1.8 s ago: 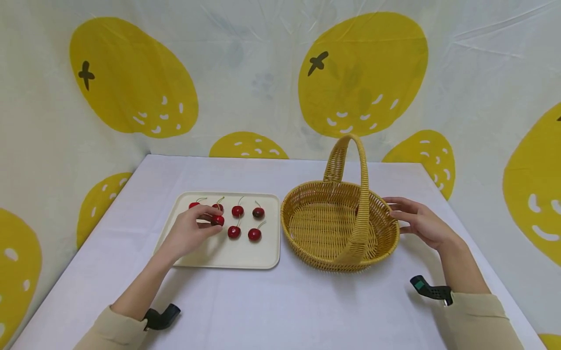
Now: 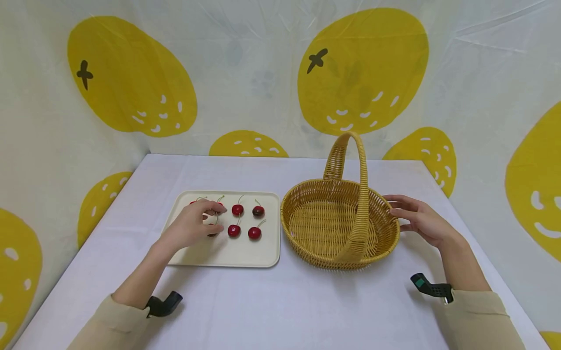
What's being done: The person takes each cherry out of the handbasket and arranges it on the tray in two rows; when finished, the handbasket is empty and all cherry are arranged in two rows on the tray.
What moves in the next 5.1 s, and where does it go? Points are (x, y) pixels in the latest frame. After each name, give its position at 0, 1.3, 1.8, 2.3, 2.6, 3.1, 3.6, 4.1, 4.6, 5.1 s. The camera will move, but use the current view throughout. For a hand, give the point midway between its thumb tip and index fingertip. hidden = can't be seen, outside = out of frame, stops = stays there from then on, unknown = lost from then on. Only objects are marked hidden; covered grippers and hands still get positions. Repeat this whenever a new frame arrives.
red cherry: (357, 209) (357, 209) (357, 209) hidden hidden hidden (346, 214) (338, 206) (330, 200) (318, 194)
left hand: (228, 220) (327, 207) (357, 215) (369, 211) (372, 212) (364, 220) (359, 220) (350, 207) (340, 202) (329, 195)

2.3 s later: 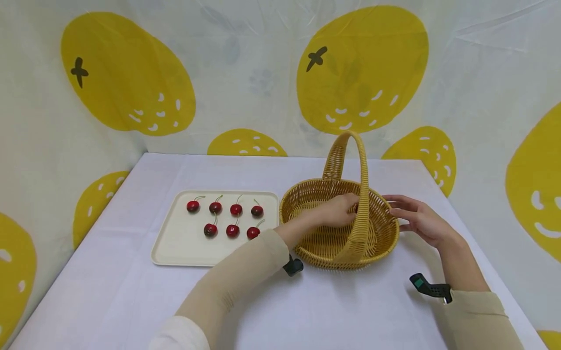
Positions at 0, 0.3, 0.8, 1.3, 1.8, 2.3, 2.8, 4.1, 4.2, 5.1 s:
red cherry: hidden hidden hidden (345, 214) (338, 206) (329, 200) (317, 194) (272, 187) (268, 187) (226, 202)
left hand: (369, 210) (371, 212) (364, 220) (358, 220) (350, 207) (340, 201) (328, 195) (283, 187) (278, 187) (234, 202)

